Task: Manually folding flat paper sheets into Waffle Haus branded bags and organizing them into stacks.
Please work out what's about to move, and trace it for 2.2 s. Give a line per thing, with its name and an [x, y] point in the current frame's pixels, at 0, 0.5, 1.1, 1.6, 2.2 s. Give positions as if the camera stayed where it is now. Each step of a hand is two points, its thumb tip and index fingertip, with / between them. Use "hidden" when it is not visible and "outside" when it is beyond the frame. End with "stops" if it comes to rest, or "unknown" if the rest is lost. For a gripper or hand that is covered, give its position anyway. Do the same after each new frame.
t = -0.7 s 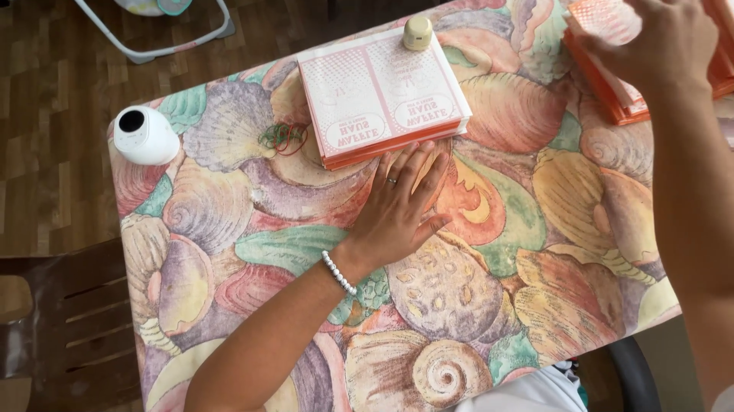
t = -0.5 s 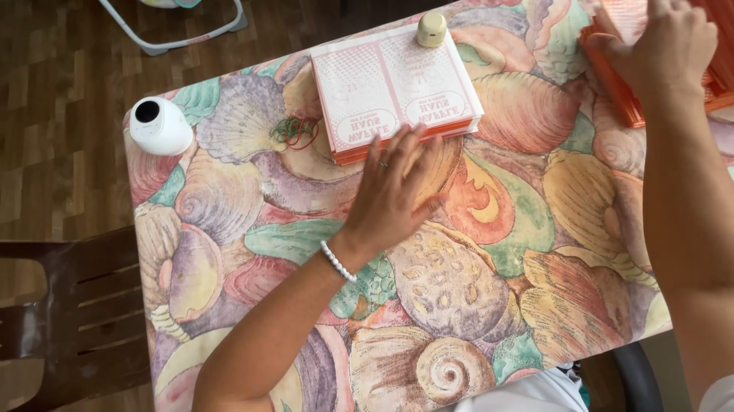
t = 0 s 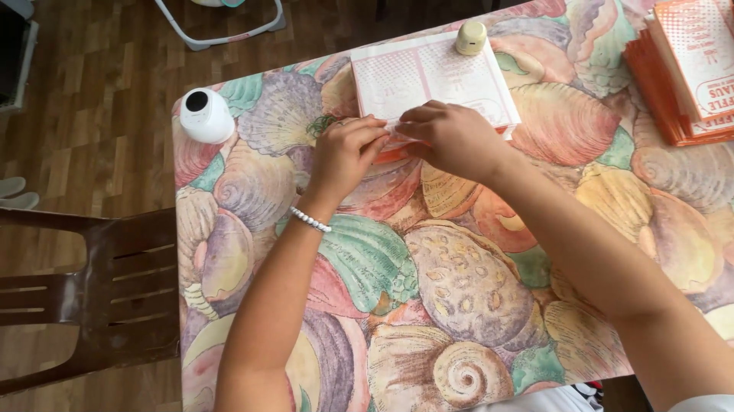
left hand: [388, 140]/[389, 137] [392, 153]/[375, 135] [391, 133]/[384, 133] [387, 129]/[351, 113] [383, 126]/[381, 122]
right hand: [406, 152]/[404, 135] [409, 120]/[409, 120] [407, 140]/[402, 136] [404, 122]/[406, 124] [402, 128]/[405, 125]

